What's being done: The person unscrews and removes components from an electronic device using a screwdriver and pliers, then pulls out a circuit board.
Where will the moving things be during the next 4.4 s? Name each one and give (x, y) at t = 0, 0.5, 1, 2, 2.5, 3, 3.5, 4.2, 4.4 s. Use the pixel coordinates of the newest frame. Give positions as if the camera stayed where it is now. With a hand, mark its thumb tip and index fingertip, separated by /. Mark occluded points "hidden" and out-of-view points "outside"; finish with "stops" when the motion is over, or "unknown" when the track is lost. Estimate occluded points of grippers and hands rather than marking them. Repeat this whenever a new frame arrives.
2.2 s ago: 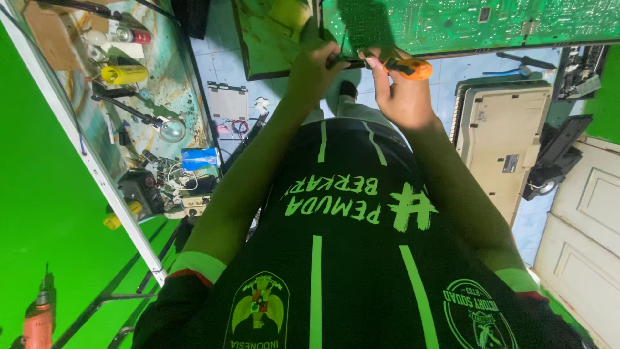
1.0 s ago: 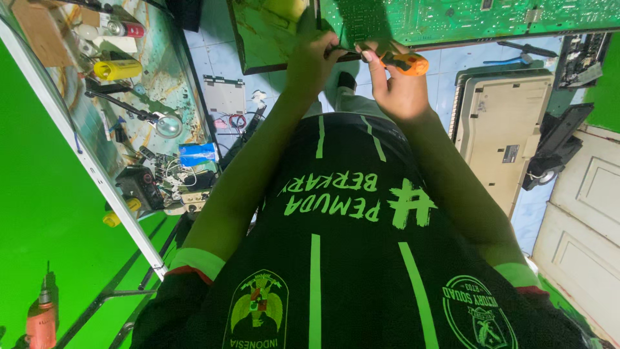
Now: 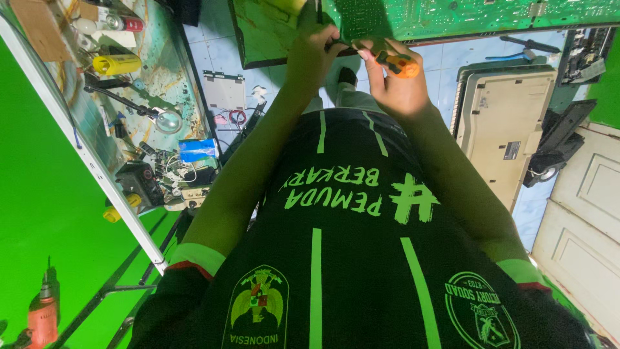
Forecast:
orange-handled screwdriver: (395, 64) (388, 67) (389, 62) (410, 57) (444, 37) (395, 45) (393, 29) (366, 11) (361, 6)
left hand: (346, 43)/(337, 38) (344, 43)/(337, 38) (347, 40)/(338, 35) (350, 35)/(343, 31) (344, 32)/(343, 28) (339, 27)/(339, 24) (381, 39)/(388, 14) (351, 28)/outside (350, 23)/outside
right hand: (365, 53)/(362, 46) (361, 55)/(358, 46) (360, 51)/(358, 43) (355, 44)/(357, 36) (362, 36)/(360, 34) (353, 44)/(354, 32) (355, 41)/(352, 33) (357, 22)/outside (355, 16)/outside

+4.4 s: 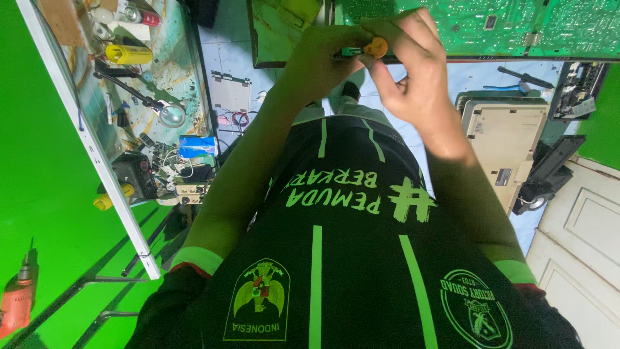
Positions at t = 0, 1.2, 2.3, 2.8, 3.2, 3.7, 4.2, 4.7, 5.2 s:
orange-handled screwdriver: (374, 47) (351, 53) (366, 46) (371, 52) (378, 59) (374, 50) (361, 57) (361, 50) (358, 58)
left hand: (362, 58)/(368, 33) (346, 68)/(348, 44) (362, 60)/(366, 31) (372, 61)/(370, 41) (371, 72)/(373, 46) (370, 63)/(368, 39) (360, 70)/(363, 48) (360, 69)/(361, 45) (357, 71)/(358, 54)
right hand: (369, 55)/(372, 23) (354, 62)/(353, 38) (378, 47)/(369, 34) (362, 52)/(369, 34) (370, 60)/(369, 46) (381, 59)/(375, 43) (375, 69)/(364, 48) (376, 66)/(364, 49) (367, 69)/(364, 52)

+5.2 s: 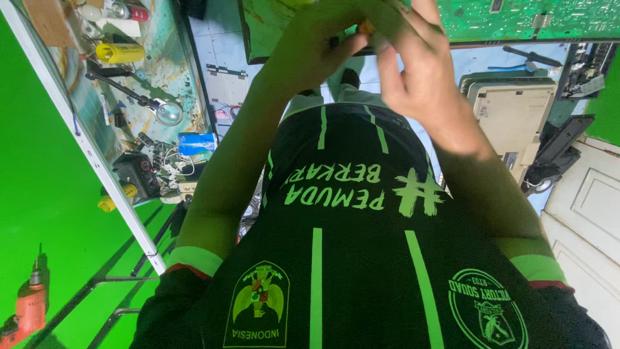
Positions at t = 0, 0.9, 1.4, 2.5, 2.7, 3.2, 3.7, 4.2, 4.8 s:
orange-handled screwdriver: (366, 28) (363, 28) (365, 27) (368, 55) (377, 55) (399, 22) (391, 12) (387, 11) (393, 22)
left hand: (364, 44)/(365, 25) (368, 42)/(365, 16) (353, 48)/(363, 14) (366, 63)/(370, 37) (375, 66)/(382, 46) (382, 41)/(392, 19) (384, 29)/(394, 4) (385, 26)/outside (393, 35)/(401, 13)
right hand: (377, 40)/(374, 19) (360, 44)/(369, 17) (365, 40)/(365, 19) (369, 65)/(380, 42) (370, 63)/(386, 42) (393, 29)/outside (399, 30)/outside (393, 29)/outside (394, 25)/outside

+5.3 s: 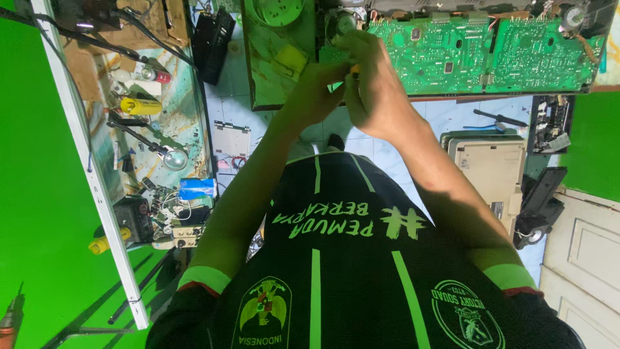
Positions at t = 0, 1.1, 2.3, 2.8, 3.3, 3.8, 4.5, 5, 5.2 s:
orange-handled screwdriver: (354, 70) hidden (236, 145) (267, 176) (297, 190) (309, 177) (305, 143) (309, 137) (309, 136)
left hand: (353, 86)/(359, 71) (285, 46)/(288, 43) (246, 143)/(251, 142) (275, 172)/(279, 165) (306, 185)/(313, 181) (316, 172)/(317, 166) (307, 139)/(304, 135) (310, 134)/(300, 133) (310, 135)/(303, 134)
right hand: (351, 81)/(349, 40) (332, 102)/(335, 85) (329, 133)/(328, 128) (334, 124)/(331, 122) (348, 143)/(345, 141) (328, 143)/(326, 140) (297, 127)/(299, 125) (293, 126)/(297, 126) (292, 126)/(293, 125)

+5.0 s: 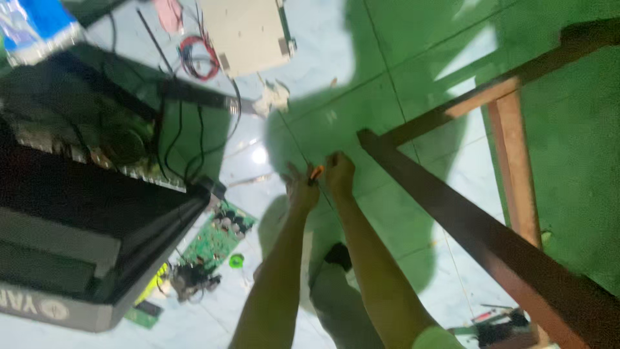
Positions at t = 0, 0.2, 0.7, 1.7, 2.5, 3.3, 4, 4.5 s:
left hand: (320, 176)/(313, 154) (320, 176)/(314, 157) (311, 162)/(308, 153) unknown
right hand: (327, 149)/(329, 155) (327, 150)/(329, 149) (318, 160)/(323, 156) unknown

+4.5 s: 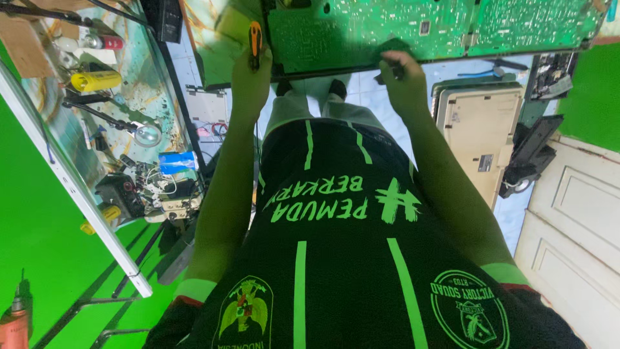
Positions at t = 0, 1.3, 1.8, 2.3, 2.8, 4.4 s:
orange-handled screwdriver: (255, 48) (259, 24) (265, 21) (267, 19) (267, 20) (257, 30)
long green circuit board: (426, 27) (413, 29) (398, 45) (402, 41) (407, 41) (429, 29)
left hand: (269, 50)/(269, 55) (278, 30)/(275, 30) (282, 33)/(284, 32) (285, 34)/(289, 29) (284, 39)/(289, 34) (269, 41)/(274, 50)
right hand: (382, 64)/(383, 56) (350, 51)/(340, 31) (286, 71)/(288, 60) (277, 43)/(273, 28) (284, 73)/(280, 59) (346, 55)/(347, 47)

